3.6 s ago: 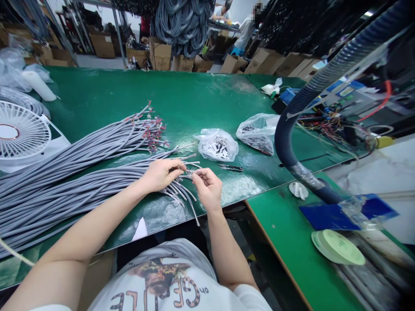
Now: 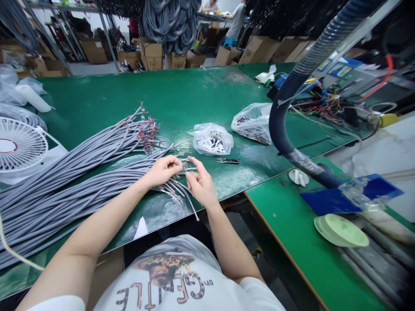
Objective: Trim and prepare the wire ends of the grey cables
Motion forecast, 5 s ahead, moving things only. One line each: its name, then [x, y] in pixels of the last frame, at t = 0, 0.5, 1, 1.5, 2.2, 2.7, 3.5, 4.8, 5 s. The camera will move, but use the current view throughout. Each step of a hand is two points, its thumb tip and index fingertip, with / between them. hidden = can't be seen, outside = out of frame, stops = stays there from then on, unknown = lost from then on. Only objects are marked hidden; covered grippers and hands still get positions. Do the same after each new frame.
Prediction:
right hand: [187, 173]/[188, 159] [188, 176]/[184, 164] [201, 171]/[198, 159] [185, 178]/[180, 168] [184, 166]/[183, 160] [194, 178]/[190, 167] [218, 162]/[218, 156] [187, 178]/[186, 163] [210, 161]/[211, 152]

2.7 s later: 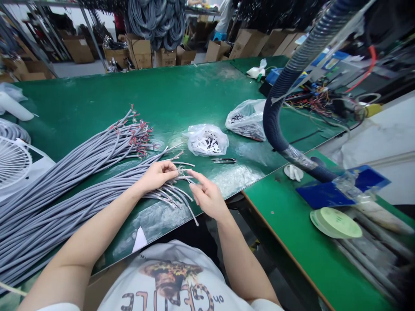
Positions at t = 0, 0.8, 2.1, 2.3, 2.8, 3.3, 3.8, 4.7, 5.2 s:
grey cable with stripped end: [169, 172] [164, 172] [167, 174] [167, 174] [154, 164] [156, 165] [158, 168] [161, 172] [157, 168]
left hand: [180, 174]/[175, 175] [175, 172]/[172, 172] [178, 172]/[174, 173] [178, 175]/[175, 176] [160, 160]/[159, 156] [164, 166]/[163, 161] [167, 169]/[168, 170] [170, 174]/[170, 176] [168, 167]/[164, 172]
right hand: [191, 184]/[186, 172] [214, 166]/[214, 158] [184, 184]/[182, 168] [206, 165]/[206, 155] [187, 178]/[187, 183] [176, 176]/[179, 167] [187, 163]/[186, 167] [181, 175]/[177, 176] [176, 176]/[176, 178]

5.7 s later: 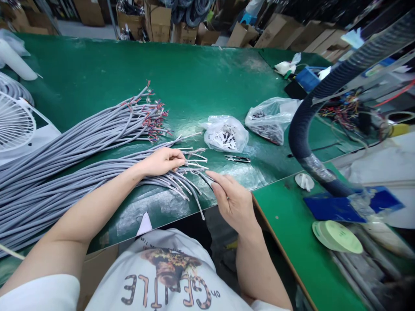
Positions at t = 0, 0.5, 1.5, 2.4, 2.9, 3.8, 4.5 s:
left hand: [186, 163]/[183, 166] [186, 170]/[183, 173] [184, 170]/[184, 173] [184, 170]/[184, 173] [184, 170]/[183, 174] [184, 162]/[194, 159] [183, 158]/[184, 147]
right hand: [212, 184]/[206, 172] [205, 176]/[195, 170] [200, 174]/[188, 170] [204, 175]/[192, 170] [201, 174]/[189, 170] [200, 184]/[190, 184] [189, 169]/[183, 170]

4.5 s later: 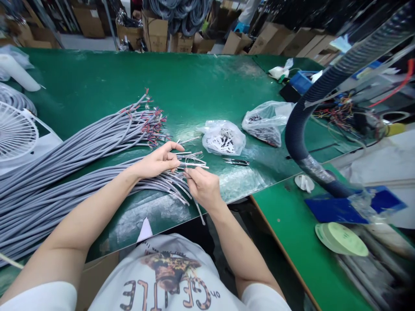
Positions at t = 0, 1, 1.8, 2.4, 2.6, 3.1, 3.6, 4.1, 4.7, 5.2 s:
grey cable with stripped end: [170, 162] [170, 168] [174, 181] [174, 181] [174, 181] [174, 179] [179, 178] [185, 175] [182, 181] [173, 160]
left hand: [182, 163]/[182, 152] [183, 170]/[171, 178] [183, 185]/[179, 183] [183, 185]/[178, 183] [183, 185]/[179, 183] [183, 182]/[181, 179] [186, 181]/[187, 178] [194, 175]/[194, 176] [192, 184]/[190, 186] [183, 161]/[177, 160]
right hand: [188, 173]/[182, 175] [227, 181]/[217, 176] [208, 192]/[196, 186] [202, 190]/[192, 185] [201, 191]/[191, 184] [195, 187]/[189, 179] [200, 180]/[196, 173] [200, 179]/[195, 174] [217, 166]/[213, 162] [202, 176]/[199, 163]

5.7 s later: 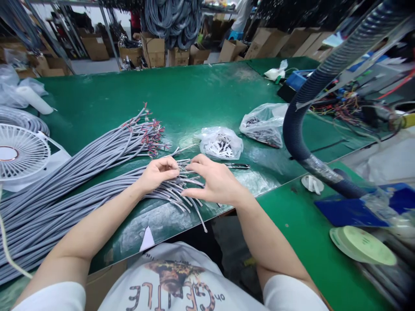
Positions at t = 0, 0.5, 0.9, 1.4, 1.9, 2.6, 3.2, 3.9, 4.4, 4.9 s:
grey cable with stripped end: [169, 170] [165, 168] [164, 165] [169, 172] [166, 167] [167, 167] [163, 166] [163, 163] [158, 157] [155, 157]
left hand: [180, 172]/[175, 172] [174, 170]/[171, 171] [172, 162]/[169, 163] [181, 172]/[177, 173] [175, 163]/[171, 165] [177, 166]/[173, 167] [175, 162]/[171, 164] [174, 158]/[170, 160] [164, 149]/[161, 152] [158, 145]/[155, 149]
right hand: [183, 192]/[185, 173] [181, 176]/[189, 182] [203, 171]/[203, 161] [187, 180]/[194, 186] [197, 173]/[196, 164] [188, 167]/[192, 172] [181, 174]/[180, 174] [198, 175]/[199, 181] [174, 168]/[182, 156] [168, 153]/[171, 154]

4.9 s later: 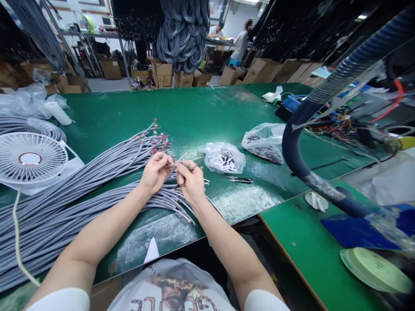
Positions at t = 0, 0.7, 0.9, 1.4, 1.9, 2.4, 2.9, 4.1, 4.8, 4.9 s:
black thread snips: [241, 180] [241, 180] [241, 180] [241, 180] [241, 180] [241, 180] [241, 180] [261, 195] [211, 201] [212, 201]
grey cable with stripped end: [166, 168] [168, 169] [168, 170] [169, 170] [171, 170] [174, 171] [180, 171] [188, 176] [190, 181] [193, 182]
left hand: [169, 157]/[165, 160] [168, 157]/[164, 159] [168, 157]/[165, 159] [171, 159]/[168, 162] [182, 169]/[183, 168] [185, 171]/[184, 166] [195, 163]/[190, 165] [199, 177]/[195, 178] [203, 183]/[201, 186] [203, 184]/[201, 186]
right hand: [178, 164]/[180, 165] [202, 169]/[203, 169] [220, 171]/[219, 170] [185, 172]/[182, 178] [187, 176]/[181, 181] [199, 194]/[196, 201] [215, 186]/[209, 180] [260, 190]/[256, 188] [209, 194]/[206, 195] [209, 193]/[205, 194]

